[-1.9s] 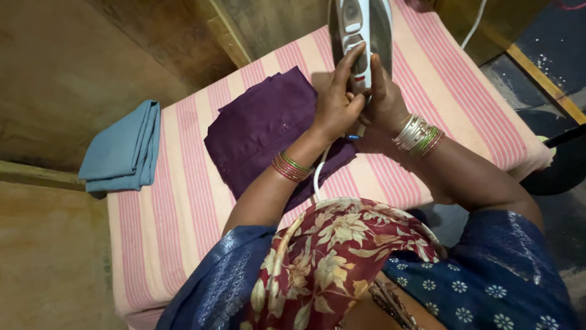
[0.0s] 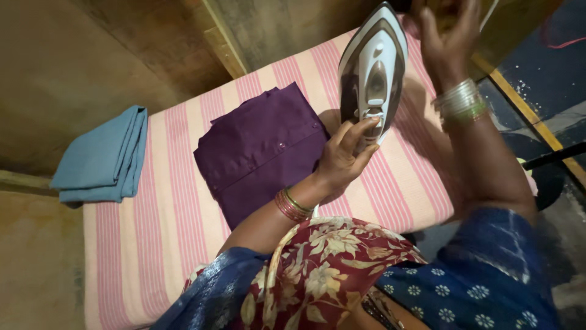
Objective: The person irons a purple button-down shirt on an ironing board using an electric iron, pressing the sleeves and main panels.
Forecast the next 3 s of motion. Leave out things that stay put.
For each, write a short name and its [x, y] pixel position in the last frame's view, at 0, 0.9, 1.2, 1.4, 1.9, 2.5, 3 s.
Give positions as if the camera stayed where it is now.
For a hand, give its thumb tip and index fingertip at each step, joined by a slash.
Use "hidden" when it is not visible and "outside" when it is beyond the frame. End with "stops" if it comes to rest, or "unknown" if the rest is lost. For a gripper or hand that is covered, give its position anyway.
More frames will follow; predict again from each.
white and grey electric iron: [374, 78] [318, 123] [274, 150] [276, 157] [291, 159] [285, 144] [296, 150]
left hand: [377, 147]/[373, 118] [261, 176]/[231, 140] [261, 180]/[231, 140] [263, 187]/[230, 142] [262, 188]/[231, 143] [263, 190]/[232, 143] [263, 193]/[232, 144]
right hand: [424, 28]/[444, 12] [330, 113]/[332, 114] [274, 130]/[286, 137] [268, 139]/[281, 145] [288, 149]/[290, 117] [274, 126]/[275, 97] [286, 130]/[286, 102]

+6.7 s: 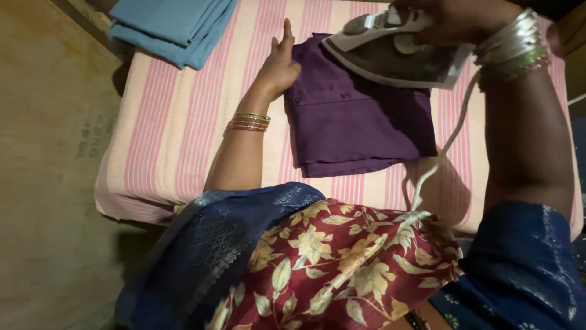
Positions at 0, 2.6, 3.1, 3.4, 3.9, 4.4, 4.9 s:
white and grey electric iron: [403, 48] hidden [406, 62] [400, 81] [389, 122] [401, 129] [373, 143]
left hand: [294, 65]/[283, 17] [299, 76]/[309, 45] [298, 76]/[308, 45] [297, 74]/[308, 44] [298, 77]/[309, 46] [297, 74]/[309, 44] [335, 91]/[335, 61]

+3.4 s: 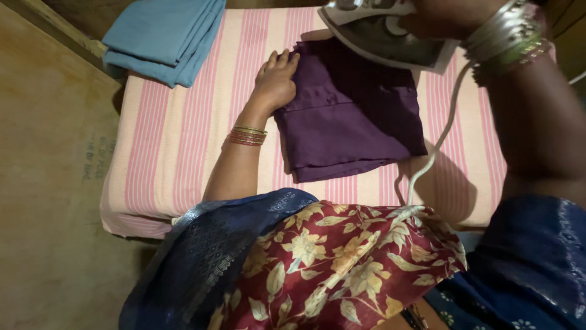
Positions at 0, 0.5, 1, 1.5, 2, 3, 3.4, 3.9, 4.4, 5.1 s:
white and grey electric iron: [386, 81] [375, 123] [388, 128] [359, 146] [385, 139] [376, 122] [377, 142] [345, 153] [357, 149] [372, 140]
left hand: [287, 83]/[295, 53] [288, 85]/[297, 55] [287, 83]/[296, 53] [325, 95]/[322, 66] [323, 96]/[319, 66] [322, 98]/[317, 67] stops

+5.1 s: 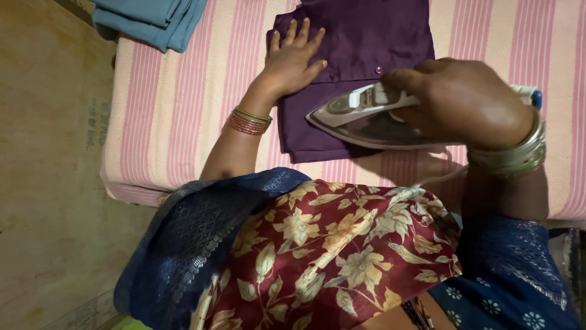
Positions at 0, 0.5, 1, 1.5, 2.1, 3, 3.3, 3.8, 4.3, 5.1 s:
white and grey electric iron: [380, 115] [378, 115] [412, 86] [439, 82] [420, 72] [422, 68] [407, 28] [428, 59] [424, 40] [390, 103]
left hand: [325, 65]/[322, 29] [327, 66]/[322, 29] [333, 63]/[326, 29] [340, 105]/[326, 36] [347, 114]/[320, 43] [345, 115]/[321, 42] [344, 118]/[321, 43] [344, 114]/[328, 40] [341, 111]/[327, 38] [304, 157]/[277, 81]
right hand: [397, 114]/[386, 81] [392, 119]/[385, 82] [423, 80]/[426, 38] [459, 81]/[468, 38] [437, 69]/[452, 27] [426, 52]/[442, 3] outside [437, 27]/outside outside [406, 114]/[378, 52]

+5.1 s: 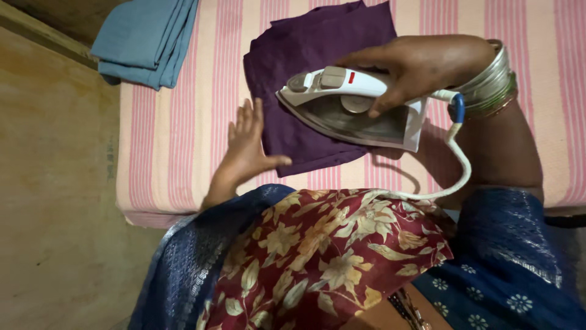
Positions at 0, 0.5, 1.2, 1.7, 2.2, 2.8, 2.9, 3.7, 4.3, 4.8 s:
white and grey electric iron: [353, 105] [336, 134] [338, 126] [347, 116] [322, 129] [313, 135] [310, 135] [343, 118] [338, 88] [337, 77]
left hand: [292, 165]/[259, 99] [282, 173]/[274, 158] [280, 167]/[258, 131] [273, 149]/[264, 104] [275, 107]/[269, 79] [277, 110]/[270, 82] [276, 109]/[270, 81] [282, 104]/[273, 65] [278, 105]/[268, 62] [284, 108]/[265, 59]
right hand: [367, 113]/[335, 62] [359, 146]/[310, 109] [364, 132]/[323, 101] [369, 122]/[330, 88] [349, 145]/[310, 113] [338, 151]/[295, 121] [331, 151]/[287, 121] [366, 129]/[335, 95] [366, 89]/[338, 48] [347, 75]/[335, 30]

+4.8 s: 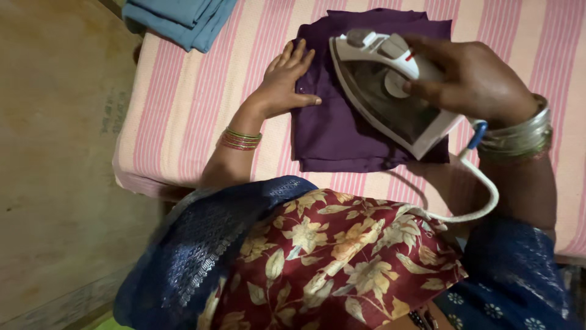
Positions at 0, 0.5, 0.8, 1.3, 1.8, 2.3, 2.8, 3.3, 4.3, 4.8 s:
white and grey electric iron: [396, 87] [388, 57] [391, 78] [370, 57] [393, 70] [401, 55] [431, 60] [428, 61] [429, 62] [384, 77]
left hand: [319, 104]/[311, 49] [324, 103]/[310, 48] [326, 105]/[308, 47] [328, 103]/[303, 39] [328, 104]/[309, 46] [329, 105]/[311, 48] [331, 105]/[311, 48] [365, 67]/[356, 20] [373, 30]/[367, 0] [391, 33]/outside
right hand: [409, 88]/[408, 39] [394, 46]/[396, 5] [411, 72]/[400, 26] [377, 46]/[373, 2] [405, 60]/[403, 21] [400, 43]/[407, 12] [438, 43]/[457, 0] [440, 35]/outside [442, 5]/outside [420, 20]/outside

